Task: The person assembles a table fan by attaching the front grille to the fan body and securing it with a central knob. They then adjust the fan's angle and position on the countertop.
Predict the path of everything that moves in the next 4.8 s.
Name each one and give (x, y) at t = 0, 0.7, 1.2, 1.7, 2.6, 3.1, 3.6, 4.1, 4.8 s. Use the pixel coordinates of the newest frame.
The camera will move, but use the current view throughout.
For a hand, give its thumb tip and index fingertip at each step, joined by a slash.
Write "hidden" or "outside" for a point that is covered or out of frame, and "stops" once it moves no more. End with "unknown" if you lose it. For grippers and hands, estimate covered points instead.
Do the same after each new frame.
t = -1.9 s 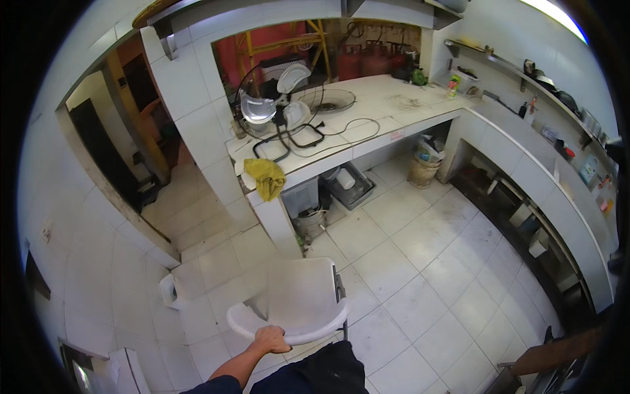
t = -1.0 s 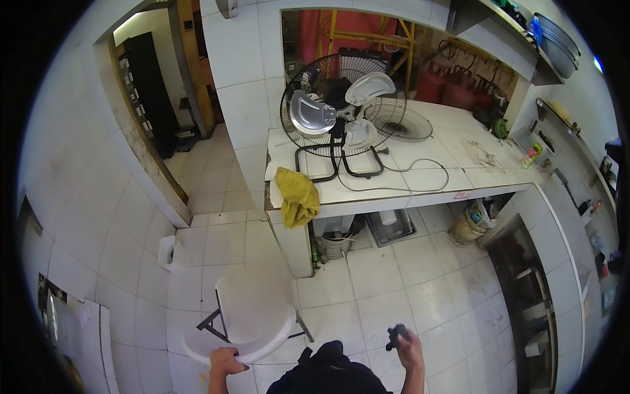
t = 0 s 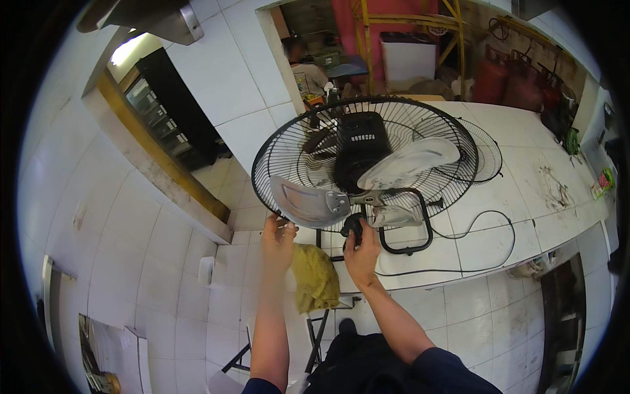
small black rag: (352, 229) (372, 222) (384, 217) (302, 210) (309, 264) (294, 176) (311, 202) (316, 212) (366, 270)
black table fan with silver blades: (361, 172) (365, 172) (369, 171) (367, 169) (374, 173) (381, 169) (376, 167) (371, 167) (369, 174)
left hand: (290, 223)/(283, 212) (282, 217)/(286, 216) (285, 214)/(287, 217) (285, 218)/(288, 217) (309, 265)/(312, 257) (280, 175)/(292, 164) (310, 193)/(317, 190) (313, 215)/(314, 210) (351, 273)/(355, 263)
right hand: (353, 232)/(361, 219) (304, 233)/(302, 222) (368, 231)/(379, 213) (302, 233)/(298, 218) (315, 279)/(312, 265) (352, 226)/(349, 227) (350, 223)/(349, 225) (349, 221)/(347, 223) (362, 273)/(359, 268)

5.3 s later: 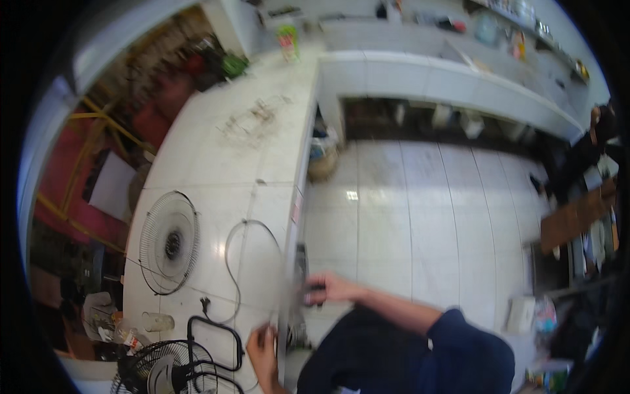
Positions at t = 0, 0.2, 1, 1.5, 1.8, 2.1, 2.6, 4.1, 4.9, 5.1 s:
small black rag: (313, 293) (361, 244) (438, 151) (459, 141) (473, 120) (458, 107) (412, 75) (203, 223) (114, 383) (119, 387)
black table fan with silver blades: (172, 369) (172, 369) (172, 369) (172, 369) (172, 369) (172, 369) (172, 369) (172, 369) outside (168, 392)
left hand: (271, 335)/(270, 329) (305, 280)/(304, 275) (373, 151)/(369, 151) (403, 129)/(400, 129) (379, 185)/(372, 187) (386, 201)/(384, 209) (404, 247)/(406, 251) (314, 353)/(311, 359) (170, 331)/(163, 342) (169, 326)/(163, 335)
right hand: (306, 305)/(300, 300) (361, 249)/(356, 247) (436, 145)/(435, 146) (460, 137)/(459, 139) (472, 117)/(471, 116) (473, 97)/(471, 95) (420, 81)/(389, 71) (203, 217)/(192, 222) (121, 377)/(112, 382) (122, 375)/(115, 382)

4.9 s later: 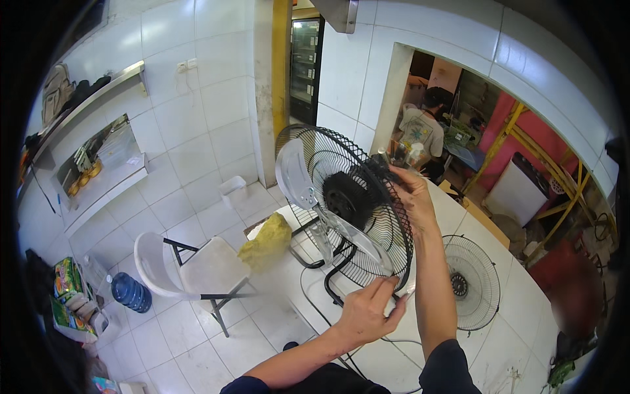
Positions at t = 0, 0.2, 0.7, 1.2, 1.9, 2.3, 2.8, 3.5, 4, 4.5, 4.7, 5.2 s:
small black rag: (382, 170) (377, 175) (394, 253) (398, 236) (368, 252) (360, 253) (360, 246) (349, 267) (366, 263) (379, 272) (353, 286) (374, 333)
left hand: (401, 294)/(397, 279) (404, 290)/(401, 279) (400, 293)/(400, 283) (396, 292)/(395, 285) (394, 292)/(394, 280) (392, 294)/(393, 279) (393, 295)/(395, 282) (393, 298)/(396, 277) (393, 299)/(395, 280) (392, 302)/(394, 281) (392, 298)/(394, 280) (360, 335)/(357, 323)
right hand: (384, 186)/(383, 167) (387, 193)/(383, 175) (386, 259)/(385, 256) (397, 248)/(389, 238) (384, 236)/(382, 230) (370, 251)/(368, 245) (379, 241)/(376, 234) (381, 272)/(381, 264) (390, 257)/(391, 247) (396, 278)/(398, 267) (385, 286)/(387, 275) (374, 338)/(379, 332)

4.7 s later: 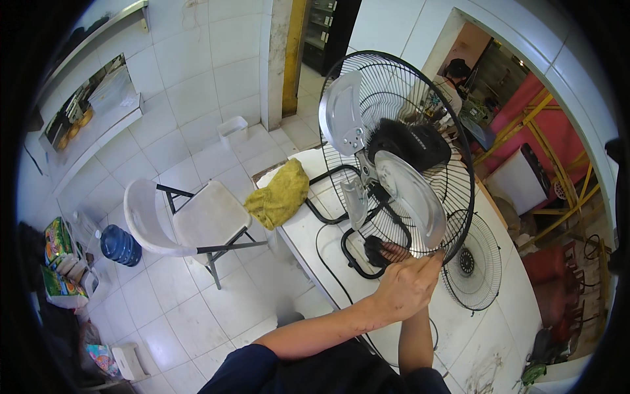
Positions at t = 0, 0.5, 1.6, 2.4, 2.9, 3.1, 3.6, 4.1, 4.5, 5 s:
small black rag: (377, 251) (394, 304) (364, 213) (342, 203) (355, 210) (357, 202) (344, 200) (359, 232) (341, 209) (351, 234)
left hand: (432, 274)/(438, 256) (387, 309)/(382, 295) (356, 222)/(360, 214) (342, 210)/(344, 199) (351, 219)/(361, 211) (356, 217)/(365, 204) (344, 220)/(349, 210) (364, 249)/(373, 236) (344, 215)/(344, 203) (343, 233)/(352, 226)
right hand: (411, 255)/(415, 244) (393, 309)/(399, 304) (407, 261)/(414, 256) (407, 264)/(413, 257) (406, 264)/(412, 256) (408, 262)/(413, 256) (413, 262)/(412, 263) (408, 264)/(414, 253) stops

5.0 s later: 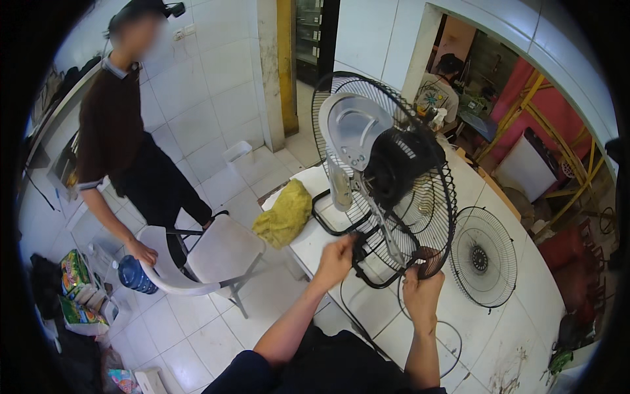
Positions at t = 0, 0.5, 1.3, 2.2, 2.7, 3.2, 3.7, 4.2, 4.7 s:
small black rag: (357, 246) (360, 239) (342, 262) (475, 181) (398, 150) (386, 160) (379, 128) (396, 188) (434, 152)
black table fan with silver blades: (384, 177) (384, 178) (382, 181) (389, 172) (389, 173) (401, 184) (387, 183) (396, 182) (399, 176)
left hand: (349, 246)/(357, 238) (360, 244)/(369, 238) (336, 264)/(343, 256) (425, 306)/(423, 259) (429, 283)/(429, 258) (417, 288)/(420, 267) (387, 287)/(384, 258) (391, 282)/(385, 256) (401, 279)/(402, 257)
right hand: (416, 268)/(417, 261) (415, 271)/(419, 253) (409, 277)/(424, 258) (488, 184)/(487, 162) (400, 165)/(379, 142) (423, 186)/(407, 171) (399, 151)/(390, 133) (410, 214)/(410, 200) (436, 175)/(441, 152)

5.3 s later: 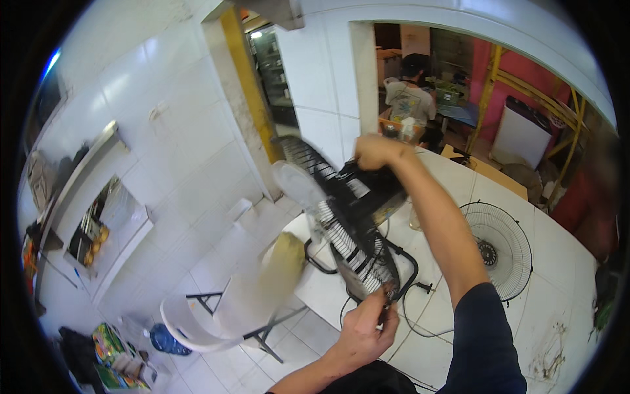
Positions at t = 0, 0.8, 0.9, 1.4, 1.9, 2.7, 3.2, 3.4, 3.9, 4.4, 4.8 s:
small black rag: (356, 167) (419, 271) (414, 275) (390, 324) (525, 361) (525, 361) (525, 361) (525, 361) (525, 361) (525, 361) hidden
yellow cloth: (285, 261) (284, 261) (285, 261) (279, 252) (229, 290) outside (567, 331) (548, 287) (540, 292) stops
round wire front grille: (489, 252) (489, 252) (489, 252) (489, 252) (489, 252) (489, 252) (489, 252) (489, 252) (490, 253) (512, 234) (506, 266)
left hand: (394, 306)/(389, 286) (296, 281)/(284, 268) (297, 280)/(284, 265) (274, 271)/(272, 257) (212, 295)/(220, 284) outside outside/(338, 383) (346, 379)/(342, 366) (345, 359)/(341, 349) (346, 362)/(340, 352) (329, 385)/(324, 374)
right hand: (368, 162)/(360, 161) (423, 275)/(419, 262) (417, 283)/(412, 269) (398, 329)/(394, 315) (532, 385)/(545, 386) outside/(468, 391) (572, 319)/(571, 314) (549, 281)/(564, 275) (481, 295)/(486, 290) (516, 277)/(523, 268) (504, 316)/(512, 308)

